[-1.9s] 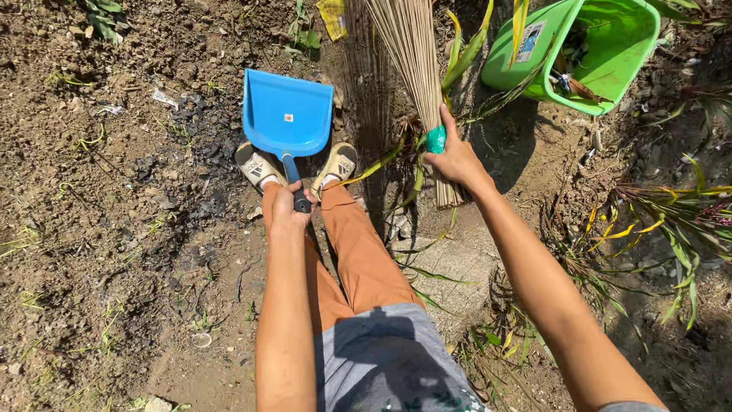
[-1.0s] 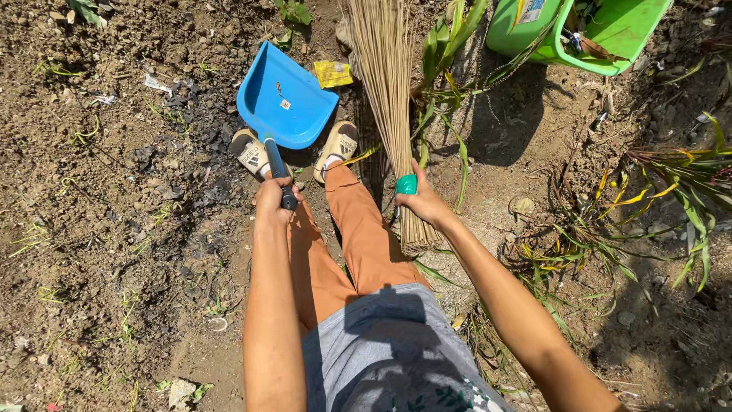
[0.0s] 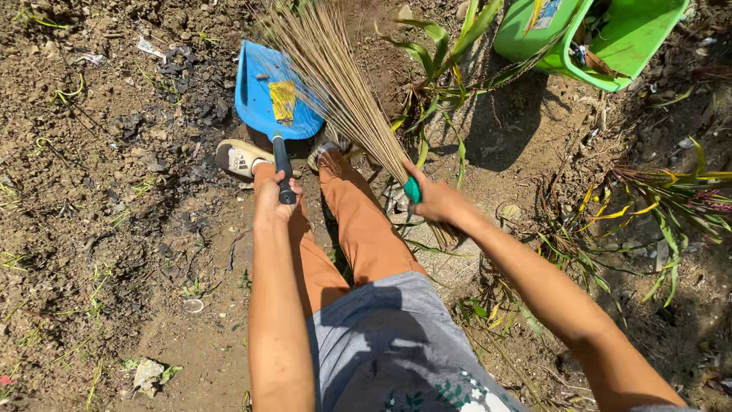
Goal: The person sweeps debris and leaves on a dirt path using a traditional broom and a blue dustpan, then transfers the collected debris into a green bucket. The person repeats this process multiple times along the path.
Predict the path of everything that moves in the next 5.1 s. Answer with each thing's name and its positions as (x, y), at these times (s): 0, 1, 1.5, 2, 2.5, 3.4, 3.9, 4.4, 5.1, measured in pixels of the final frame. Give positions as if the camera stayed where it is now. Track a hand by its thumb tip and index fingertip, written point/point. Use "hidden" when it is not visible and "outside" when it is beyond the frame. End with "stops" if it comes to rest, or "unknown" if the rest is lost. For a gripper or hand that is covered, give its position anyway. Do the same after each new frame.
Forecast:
stick broom with green tape: (368, 126) (373, 196) (357, 191) (439, 88) (419, 100) (410, 113) (372, 41) (344, 146) (527, 156)
blue dustpan with black handle: (277, 103) (269, 109) (261, 109) (280, 95) (314, 55) (310, 8) outside outside outside
yellow wrapper: (282, 101) (273, 103) (265, 103) hidden hidden hidden hidden hidden hidden
left hand: (287, 155)/(295, 160) (266, 188)/(262, 185) (277, 189)/(272, 185) (263, 197)/(260, 188) (314, 126)/(316, 130) (306, 86)/(307, 91) (281, 38)/(282, 46) (241, 94)/(234, 74) (492, 47)/outside
right hand: (402, 210)/(397, 145) (418, 305)/(421, 242) (388, 287)/(396, 231) (422, 153)/(456, 88) (442, 186)/(448, 123) (416, 222)/(436, 157) (345, 122)/(382, 62) (352, 283)/(376, 218) (445, 326)/(501, 268)

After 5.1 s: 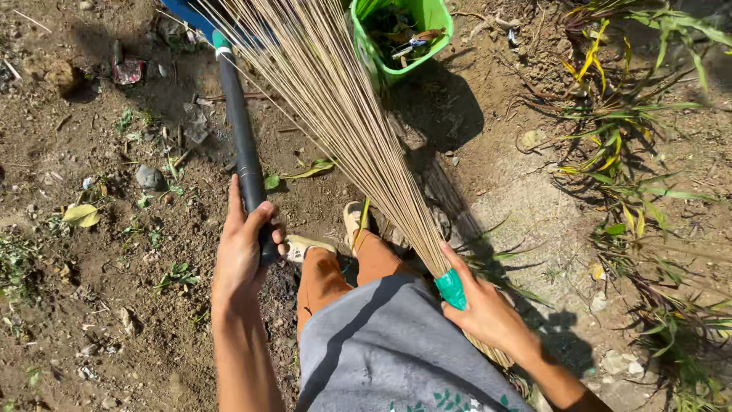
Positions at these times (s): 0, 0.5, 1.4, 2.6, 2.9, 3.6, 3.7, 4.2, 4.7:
stick broom with green tape: (383, 177) (452, 176) (475, 175) (523, 102) (482, 174) (373, 197) (357, 210) (297, 185) (290, 191)
blue dustpan with black handle: (217, 14) outside outside (346, 150) (258, 179) (219, 191) (221, 194) (210, 208) (188, 216)
left hand: (269, 206)/(236, 172) (372, 161)/(342, 122) (367, 173)/(360, 130) (318, 376)/(294, 348) (287, 372)/(256, 360) (252, 331)/(240, 324) (251, 326)/(239, 320) (232, 302)/(221, 299) (221, 309)/(212, 307)
right hand: (445, 309)/(447, 240) (476, 290)/(489, 233) (517, 255)/(491, 259) (511, 141)/(524, 91) (517, 242)/(507, 194) (395, 267)/(401, 219) (397, 289)/(399, 233) (302, 232)/(318, 187) (280, 224)/(311, 202)

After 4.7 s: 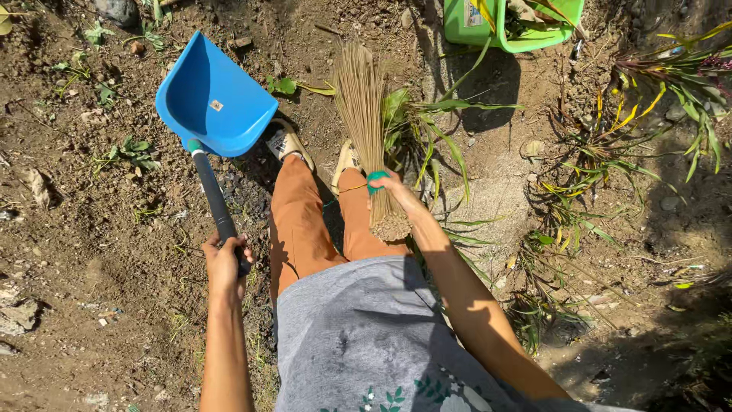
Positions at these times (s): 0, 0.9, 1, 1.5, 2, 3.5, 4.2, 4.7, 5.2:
stick broom with green tape: (368, 135) (339, 82) (332, 64) (247, 21) (25, 77) outside outside outside outside
blue dustpan with black handle: (214, 105) (202, 105) (196, 106) (192, 144) (186, 155) (146, 91) (153, 87) (167, 51) (178, 7)
left hand: (239, 233)/(221, 225) (243, 223)/(237, 222) (245, 220)/(239, 222) (274, 241)/(279, 239) (300, 235)/(303, 232) (269, 214)/(264, 215) (271, 206)/(264, 210) (276, 204)/(267, 203) (232, 133)/(238, 136)
right hand: (357, 174)/(378, 152) (343, 149)/(352, 99) (339, 147)/(349, 87) (302, 18)/(296, 45) (84, 63)/(95, 96) outside outside outside outside

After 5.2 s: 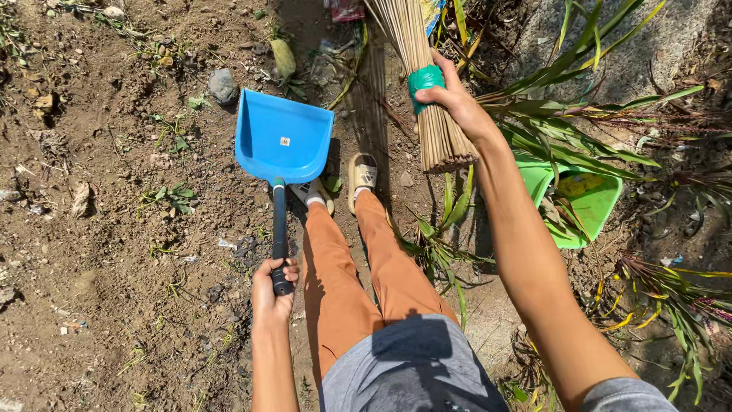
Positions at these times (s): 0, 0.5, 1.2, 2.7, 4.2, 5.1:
stick broom with green tape: (417, 57) (369, 119) (351, 87) (401, 153) (323, 212) (322, 228)
blue dustpan with black handle: (282, 142) (285, 126) (333, 149) (246, 108) (238, 101) (242, 95)
blue and yellow snack packet: (432, 11) (432, 11) (432, 11) hidden hidden (251, 86)
red crumpled wrapper: (345, 9) (345, 9) (345, 9) (316, 27) hidden hidden
left hand: (281, 251)/(284, 249) (285, 154)/(287, 157) (345, 189)/(356, 193) (195, 147)/(203, 153) (199, 162)/(205, 164) (183, 189)/(186, 180)
right hand: (415, 93)/(423, 40) (403, 190)/(393, 134) (398, 153)/(374, 88) (429, 250)/(442, 188) (357, 336)/(372, 270) (329, 327)/(350, 269)

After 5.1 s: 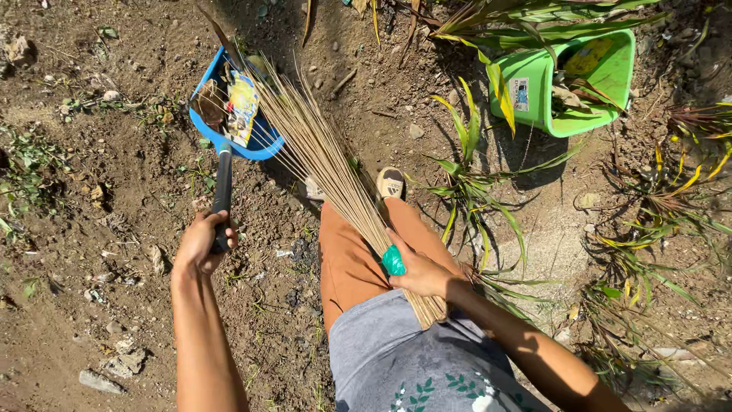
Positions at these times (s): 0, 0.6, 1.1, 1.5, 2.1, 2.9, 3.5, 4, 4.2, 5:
stick broom with green tape: (349, 200) (541, 151) (614, 246) (591, 266) (602, 270) (616, 324) (544, 197) (313, 64) (325, 146) (324, 183)
blue dustpan with black handle: (234, 114) outside (721, 28) (692, 70) (731, 43) outside (264, 51) (251, 152) (230, 133) (236, 165)
blue and yellow snack packet: (240, 105) outside outside (621, 64) (607, 63) (607, 63) (607, 63) hidden hidden hidden
red crumpled wrapper: hidden hidden hidden (603, 63) (575, 74) stops
left hand: (223, 213)/(223, 206) (338, 190)/(309, 142) (543, 182)/(530, 129) (505, 216)/(530, 180) (504, 222)/(535, 186) (503, 244)/(504, 204) (303, 241)/(280, 228) (259, 188)/(264, 189) (270, 173)/(271, 174) (274, 199)/(276, 200)
right hand: (390, 281)/(388, 226) (547, 311)/(579, 240) (577, 365)/(606, 320) (581, 352)/(558, 338) (601, 350)/(573, 335) outside (590, 374)/(592, 297) (340, 160)/(334, 87) (357, 214)/(346, 154) (368, 251)/(358, 190)

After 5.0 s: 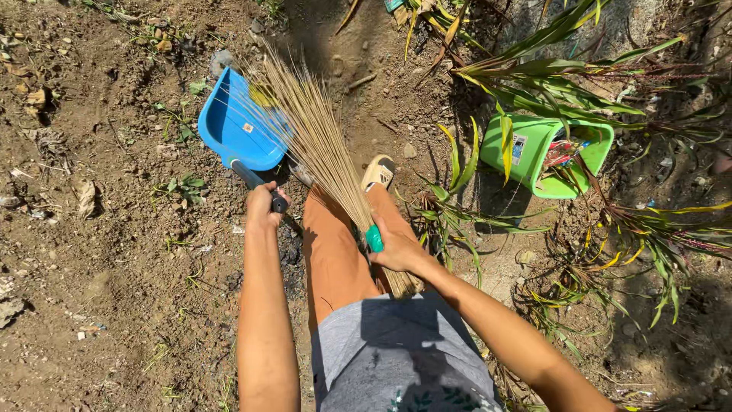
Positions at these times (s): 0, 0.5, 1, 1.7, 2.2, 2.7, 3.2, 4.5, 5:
stick broom with green tape: (337, 177) (367, 124) (371, 208) (450, 70) (475, 67) (451, 116) (441, 104) (473, 120) (693, 251)
blue dustpan with black handle: (244, 128) (241, 128) (247, 122) (349, 14) (348, 24) (337, 26) (338, 25) outside outside
teal wrapper: (396, 5) (396, 5) (396, 5) (396, 5) outside outside outside outside hidden
left hand: (273, 176)/(273, 178) (259, 189)/(258, 192) (253, 206)/(251, 198) (342, 74)/(340, 76) (318, 78)/(317, 83) (311, 80)/(314, 86) (313, 79)/(316, 85) (377, 16)/(366, 27) outside
right hand: (361, 256)/(366, 194) (372, 200)/(387, 137) (436, 304)/(430, 239) (457, 143)/(466, 102) (457, 141)/(479, 104) (499, 212)/(496, 158) (469, 181)/(471, 135) (441, 269)/(481, 209) (570, 341)/(644, 308)

